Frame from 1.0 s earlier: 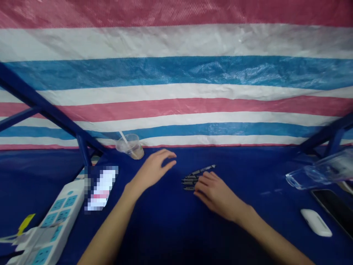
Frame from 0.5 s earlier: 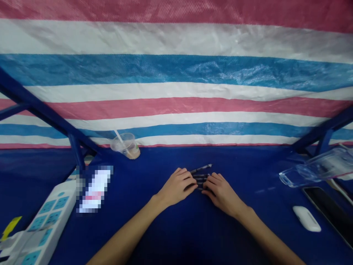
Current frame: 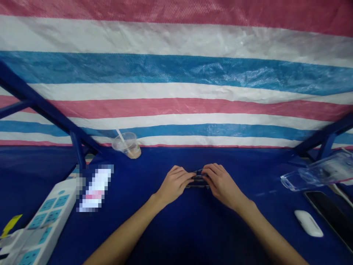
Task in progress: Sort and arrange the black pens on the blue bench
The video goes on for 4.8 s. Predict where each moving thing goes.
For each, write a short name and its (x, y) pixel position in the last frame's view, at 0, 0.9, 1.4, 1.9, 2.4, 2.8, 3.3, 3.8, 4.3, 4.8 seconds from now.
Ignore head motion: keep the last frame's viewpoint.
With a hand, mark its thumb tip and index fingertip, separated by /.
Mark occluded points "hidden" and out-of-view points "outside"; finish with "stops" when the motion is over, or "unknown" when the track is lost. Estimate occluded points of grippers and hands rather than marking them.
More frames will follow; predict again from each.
black pen: (199, 174) (189, 177) (190, 178) stops
left hand: (192, 179)/(197, 175) (187, 178)/(187, 183) (188, 180)/(186, 183) (189, 180)/(188, 180) (189, 180)/(189, 179) (188, 179)/(188, 180) (190, 180)/(190, 176) (188, 178)/(188, 179) (190, 181)/(191, 177) (189, 180)/(191, 179)
right hand: (204, 177)/(201, 176) (203, 181)/(191, 178) (197, 181)/(194, 179) stops

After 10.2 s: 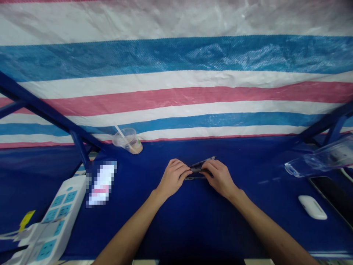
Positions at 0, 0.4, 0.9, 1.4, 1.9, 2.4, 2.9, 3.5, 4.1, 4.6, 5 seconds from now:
black pen: (196, 169) (195, 169) (196, 162) (200, 162) (200, 163) (200, 162) (196, 164) (190, 161) (175, 153) (179, 155) (196, 156)
left hand: (192, 171)/(192, 171) (191, 171)/(191, 171) (183, 164)/(185, 163) (186, 167)/(188, 165) (186, 167)/(188, 165) (186, 166)/(187, 164) (187, 167)/(188, 164) (182, 162)/(183, 162) (168, 153)/(169, 154) (173, 156)/(174, 156) (190, 156)/(190, 156)
right hand: (201, 170)/(202, 171) (199, 171)/(201, 171) (207, 162)/(205, 158) (221, 151)/(207, 161) (218, 152)/(209, 161) (220, 151)/(206, 161) (207, 162)/(206, 162) (211, 159)/(208, 158) (210, 160)/(207, 158) stops

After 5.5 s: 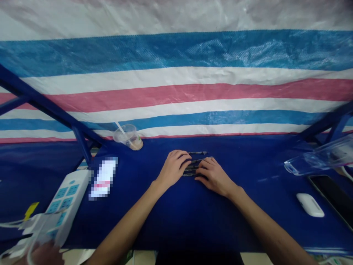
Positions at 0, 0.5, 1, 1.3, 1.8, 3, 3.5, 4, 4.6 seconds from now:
black pen: (193, 174) (195, 167) (193, 166) (192, 171) (193, 168) stops
left hand: (190, 160)/(192, 159) (191, 169)/(192, 166) (189, 166)/(191, 165) (190, 166)/(189, 170) (191, 168)/(191, 166) (192, 168)/(191, 167) (192, 169)/(192, 168) (194, 171)/(194, 166) (192, 169)/(193, 169)
right hand: (195, 177)/(196, 175) (201, 167)/(199, 167) (199, 168)/(195, 168) (197, 171)/(194, 172) (198, 169)/(196, 168) stops

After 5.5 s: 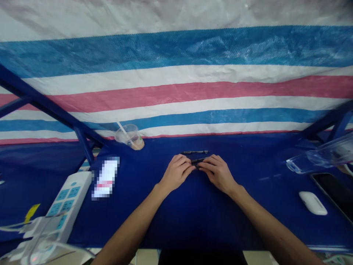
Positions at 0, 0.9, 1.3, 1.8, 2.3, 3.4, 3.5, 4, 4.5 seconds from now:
black pen: (196, 166) (196, 166) (196, 168) (196, 165) (196, 166) (200, 163) (210, 163) (217, 159) (214, 159)
left hand: (194, 168)/(193, 169) (197, 170)/(194, 169) (196, 169)/(196, 166) (193, 166)/(193, 165) (193, 166)/(193, 167) (187, 162)/(188, 165) stops
right hand: (201, 167)/(197, 166) (200, 168)/(198, 170) (199, 169)/(198, 169) (201, 167)/(199, 168) (201, 166)/(201, 167) (214, 155)/(204, 159) (220, 149)/(204, 158) (227, 148)/(208, 162) (221, 149)/(211, 161)

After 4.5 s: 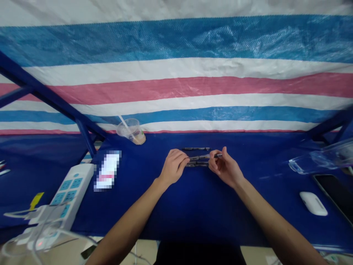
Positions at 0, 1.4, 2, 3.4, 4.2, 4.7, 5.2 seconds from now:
black pen: (215, 156) (198, 152) stops
left hand: (189, 159)/(190, 162) (191, 159)/(193, 158) (188, 156)/(189, 156) (192, 161)/(191, 168) (195, 165)/(194, 158) (195, 166)/(195, 159) (195, 166)/(198, 163)
right hand: (223, 146)/(212, 157) (202, 165)/(201, 163) (200, 168)/(200, 166) (202, 164)/(201, 165) (202, 165)/(199, 164) stops

